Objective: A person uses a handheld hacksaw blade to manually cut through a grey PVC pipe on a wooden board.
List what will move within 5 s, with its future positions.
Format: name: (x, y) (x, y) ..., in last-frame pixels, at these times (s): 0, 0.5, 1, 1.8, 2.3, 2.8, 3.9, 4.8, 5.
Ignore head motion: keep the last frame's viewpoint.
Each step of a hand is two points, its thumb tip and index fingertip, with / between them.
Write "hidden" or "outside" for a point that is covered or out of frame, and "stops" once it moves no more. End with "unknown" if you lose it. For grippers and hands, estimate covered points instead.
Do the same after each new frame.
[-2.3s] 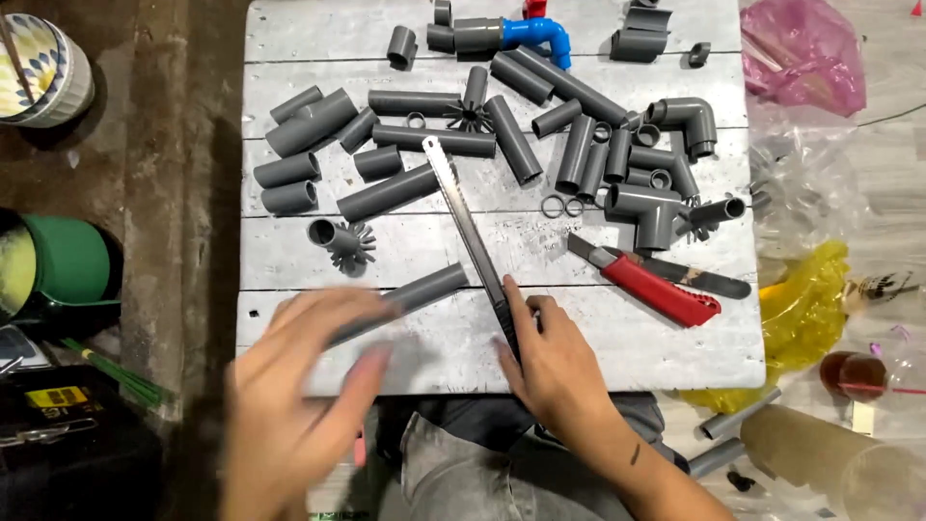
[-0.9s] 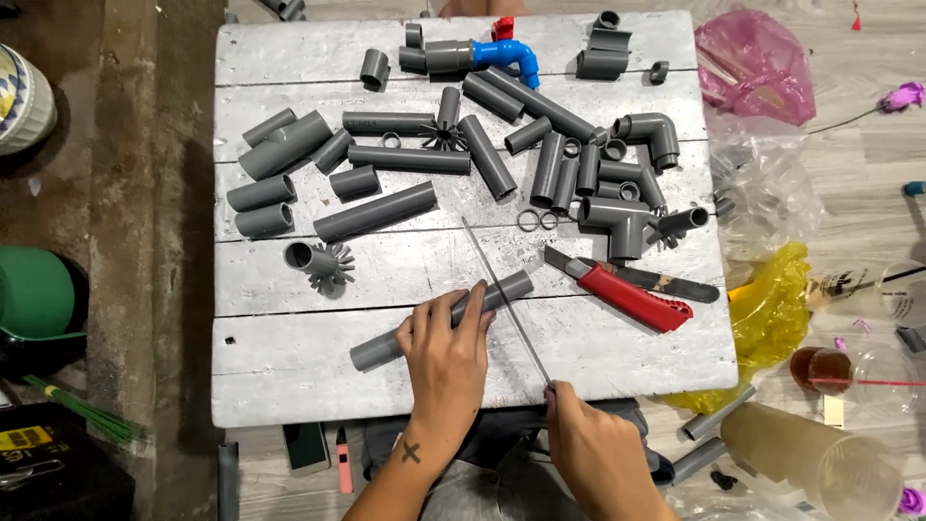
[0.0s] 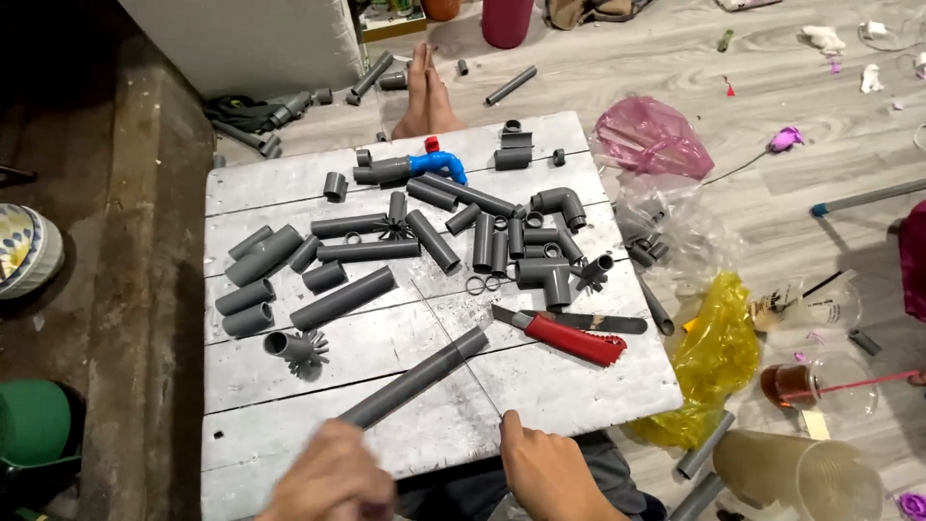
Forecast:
long grey PVC pipe: (409, 385) (409, 385) (409, 385) (415, 376) (419, 377) (419, 377) (418, 379) (423, 364) (422, 363)
left hand: (376, 494)/(382, 516) outside/(418, 494) (418, 404)/(419, 385) (430, 377)/(429, 351) outside unknown
right hand: (520, 449)/(520, 448) (511, 448)/(518, 449) (515, 444)/(524, 452) (519, 452)/(530, 461) (511, 441)/(529, 449) (515, 430)/(536, 446) (513, 424)/(525, 417) (517, 428)/(531, 423) (500, 424)/(507, 425)

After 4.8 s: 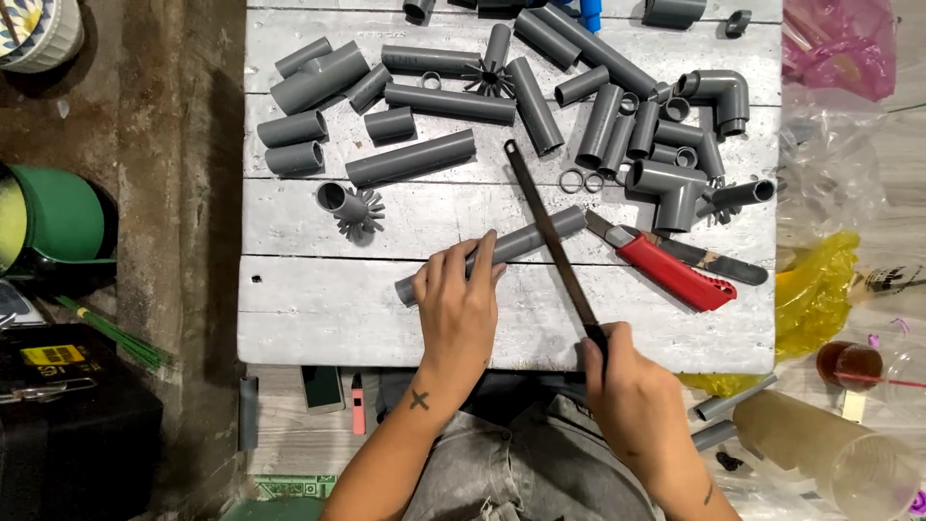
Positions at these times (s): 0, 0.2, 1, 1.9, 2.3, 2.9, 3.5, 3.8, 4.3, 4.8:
hacksaw blade: (560, 258) (533, 258) (520, 267) (513, 251) (511, 251) (510, 243) (515, 254) (519, 259) (520, 267) (512, 251)
right hand: (586, 348)/(602, 347) (572, 342)/(578, 344) (571, 367)/(567, 368) (558, 349)/(555, 350) (560, 344)/(554, 340) (558, 335)/(550, 327) (557, 345)/(557, 344) (563, 353)/(557, 333) (557, 356)/(560, 336) (561, 343)/(554, 330)

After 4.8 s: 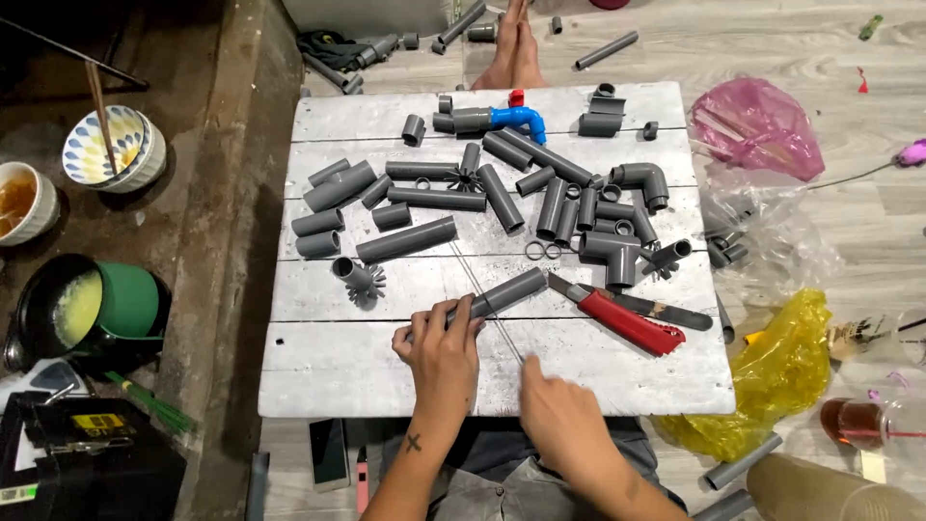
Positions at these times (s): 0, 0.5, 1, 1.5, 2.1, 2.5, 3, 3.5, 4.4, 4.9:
hacksaw blade: (492, 310) (477, 292) (490, 303) (508, 330) (505, 295) (489, 296) (505, 320) (498, 311) (539, 288) (508, 255)
long grey PVC pipe: (475, 308) (474, 305) (475, 304) (476, 302) (475, 305) (475, 303) (476, 303) (476, 304) (462, 310) (485, 264)
left hand: (474, 317)/(473, 297) (473, 317)/(474, 297) (472, 318)/(473, 297) (471, 315)/(473, 296) (474, 316)/(470, 295) (475, 315)/(471, 295) (476, 316)/(471, 294) (477, 315)/(471, 295) (477, 316)/(466, 297) (486, 281)/(470, 274)
right hand: (540, 391)/(534, 380) (530, 376)/(522, 357) (531, 387)/(533, 383) (551, 416)/(553, 395) (543, 368)/(553, 365) (528, 372)/(542, 380) (546, 395)/(550, 406) (537, 392)/(546, 391) (576, 368)/(588, 369) (537, 317)/(542, 314)

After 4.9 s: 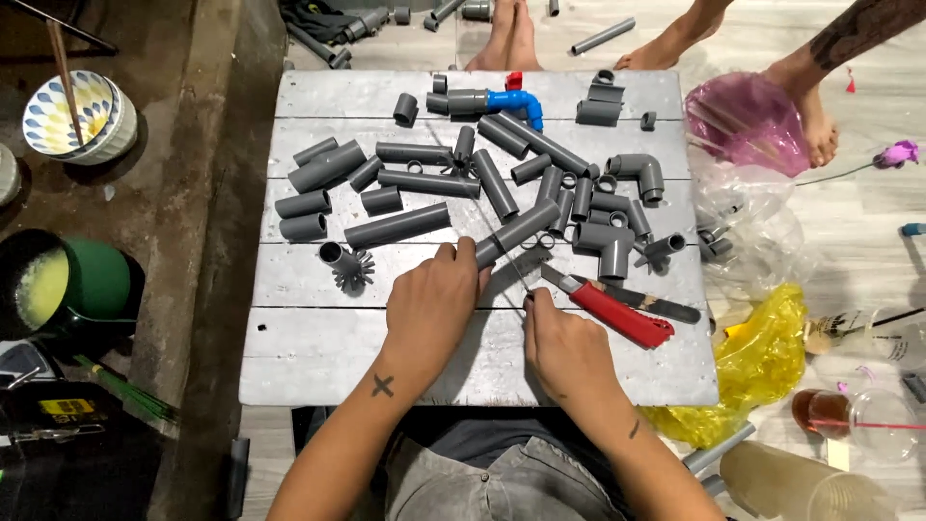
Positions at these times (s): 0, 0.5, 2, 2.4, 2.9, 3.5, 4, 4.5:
hacksaw blade: (501, 246) (491, 212) (505, 182) (512, 184) (509, 200) (509, 290) (481, 277) (479, 279)
long grey PVC pipe: (477, 255) (462, 215) (481, 194) (489, 192) (479, 214) (468, 293) stops
left hand: (478, 273)/(462, 265) (441, 218)/(441, 227) (449, 188)/(452, 206) (446, 173)/(449, 192) (454, 215)/(450, 212) (476, 303)/(463, 280) (449, 313)/(463, 274) (460, 309)/(460, 284)
right hand: (529, 310)/(533, 307) (520, 303)/(527, 303) (511, 258)/(522, 260) (511, 256)/(523, 247) (532, 297)/(529, 299) (534, 365)/(545, 361) (519, 358)/(526, 364) (527, 372)/(528, 365)

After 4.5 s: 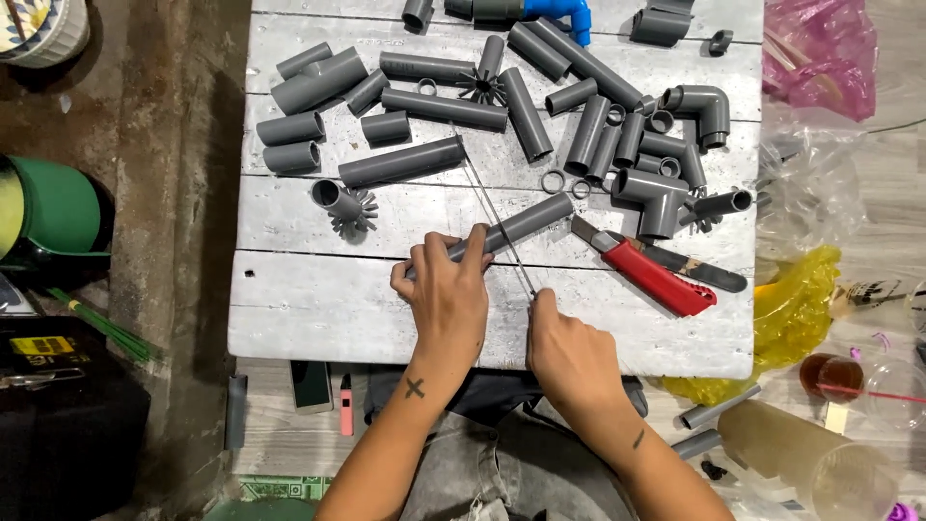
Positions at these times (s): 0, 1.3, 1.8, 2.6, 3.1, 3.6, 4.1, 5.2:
hacksaw blade: (499, 227) (521, 259) (511, 250) (523, 273) (527, 283) (524, 279) (518, 267) (520, 271)
right hand: (547, 333)/(548, 325) (568, 343)/(561, 338) (554, 351)/(555, 337) (578, 368)/(572, 363) (579, 376)/(577, 364) (574, 365)/(572, 362) (565, 364)/(563, 345) (568, 364)/(567, 356)

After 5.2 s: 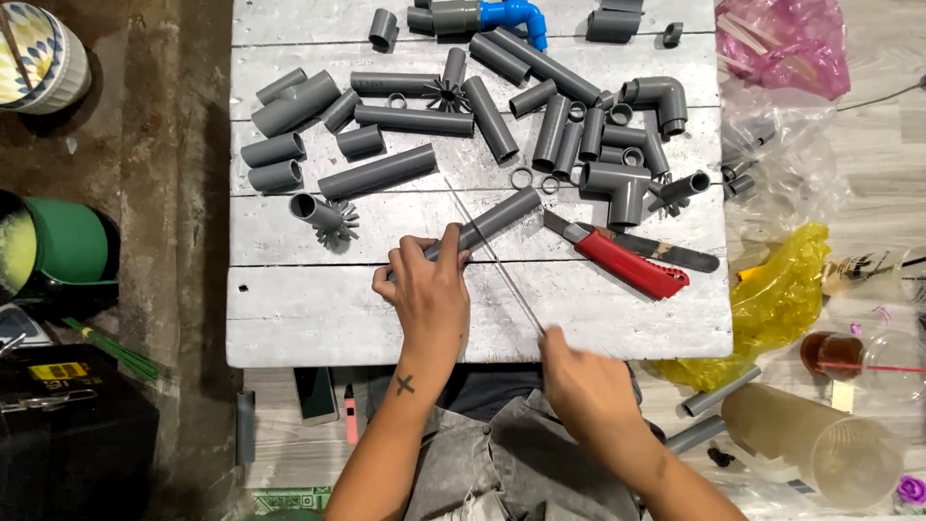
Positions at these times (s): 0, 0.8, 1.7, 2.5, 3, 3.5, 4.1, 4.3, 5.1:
hacksaw blade: (502, 269) (468, 219) (518, 291) (470, 221) (476, 226) (501, 259) (524, 287) (555, 272) (525, 295)
long grey PVC pipe: (463, 237) (464, 240) (464, 238) (465, 240) (466, 240) (465, 238) (465, 241) (461, 254) (467, 257)
medium-length grey PVC pipe: (378, 172) (378, 172) (378, 172) (378, 172) (378, 172) (468, 177) (488, 187) (488, 187) (448, 154)
left hand: (450, 258)/(457, 230) (451, 259)/(457, 230) (463, 255)/(454, 236) (451, 261)/(458, 230) (457, 260)/(457, 231) (452, 256)/(457, 232) (458, 260)/(455, 231) (463, 256)/(445, 227) (432, 192)/(432, 177)
right hand: (555, 356)/(554, 349) (532, 317)/(523, 298) (568, 374)/(565, 351) (533, 317)/(526, 310) (535, 316)/(535, 308) (557, 348)/(557, 339) (570, 365)/(586, 371) (591, 358)/(603, 367) (569, 366)/(583, 380)

